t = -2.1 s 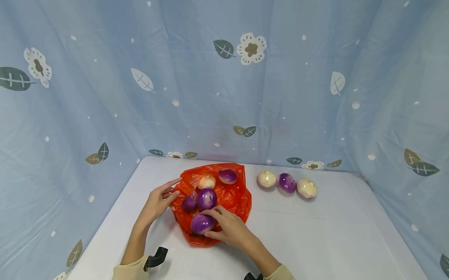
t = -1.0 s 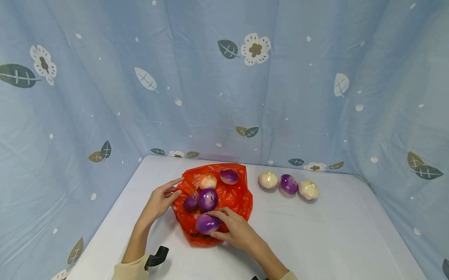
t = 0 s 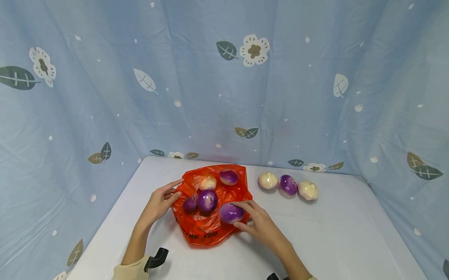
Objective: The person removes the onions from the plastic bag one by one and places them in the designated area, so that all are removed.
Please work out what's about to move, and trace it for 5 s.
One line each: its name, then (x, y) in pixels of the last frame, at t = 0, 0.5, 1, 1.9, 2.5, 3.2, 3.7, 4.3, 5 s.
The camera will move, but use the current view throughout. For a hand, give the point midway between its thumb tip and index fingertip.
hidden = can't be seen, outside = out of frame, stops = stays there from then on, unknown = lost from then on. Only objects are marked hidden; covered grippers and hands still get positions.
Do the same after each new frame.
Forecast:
purple onion: (232, 213) (249, 205) (272, 201) (315, 194) (326, 190) (331, 194) stops
right hand: (232, 216) (250, 210) (274, 206) (319, 198) (330, 193) (336, 198) (336, 200) (337, 200) (339, 198)

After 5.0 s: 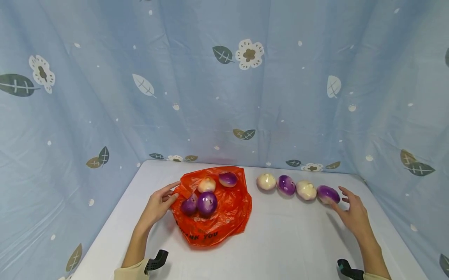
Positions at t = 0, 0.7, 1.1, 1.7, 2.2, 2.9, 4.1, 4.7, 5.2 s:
left hand: (177, 191) (177, 191) (176, 190) (180, 191) (185, 185) (183, 189) stops
right hand: (336, 196) (324, 192) (295, 193) (266, 195) (240, 193) (215, 202) (206, 204) stops

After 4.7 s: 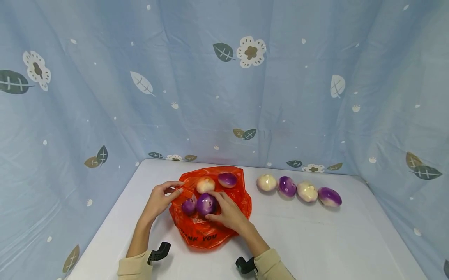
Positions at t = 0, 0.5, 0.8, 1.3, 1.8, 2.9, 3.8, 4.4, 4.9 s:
purple onion: (206, 205) (208, 204) (210, 203) (213, 200) (220, 198) (251, 197) (266, 203) stops
right hand: (205, 206) (207, 205) (208, 205) (211, 202) (219, 200) (253, 200) (267, 204) stops

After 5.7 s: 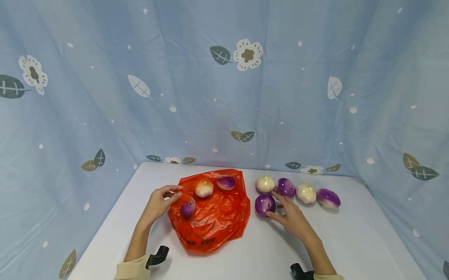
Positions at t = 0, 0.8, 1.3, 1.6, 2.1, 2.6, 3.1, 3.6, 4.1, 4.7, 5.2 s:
right hand: (269, 205) (268, 203) (263, 199) (254, 198) (235, 204) (217, 214) (205, 215) (194, 212) (189, 209) (185, 208) (183, 209)

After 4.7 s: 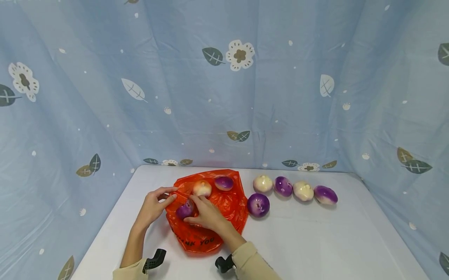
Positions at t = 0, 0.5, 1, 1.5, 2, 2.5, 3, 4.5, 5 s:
purple onion: (185, 209) (186, 210) (189, 210) (195, 211) (206, 211) (225, 206) (247, 203) (283, 209) (280, 208)
right hand: (183, 210) (181, 211) (185, 210) (192, 212) (203, 214) (223, 209) (247, 206) (284, 212) (282, 209)

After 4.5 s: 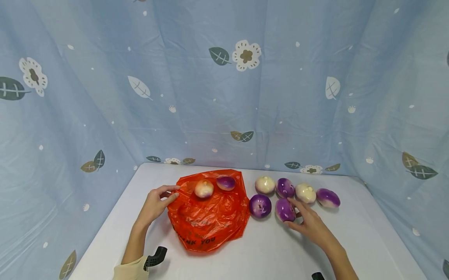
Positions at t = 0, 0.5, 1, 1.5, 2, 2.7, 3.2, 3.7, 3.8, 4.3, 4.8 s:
right hand: (287, 213) (284, 210) (284, 209) (285, 204) (276, 196) (250, 192) (230, 193) (225, 187) stops

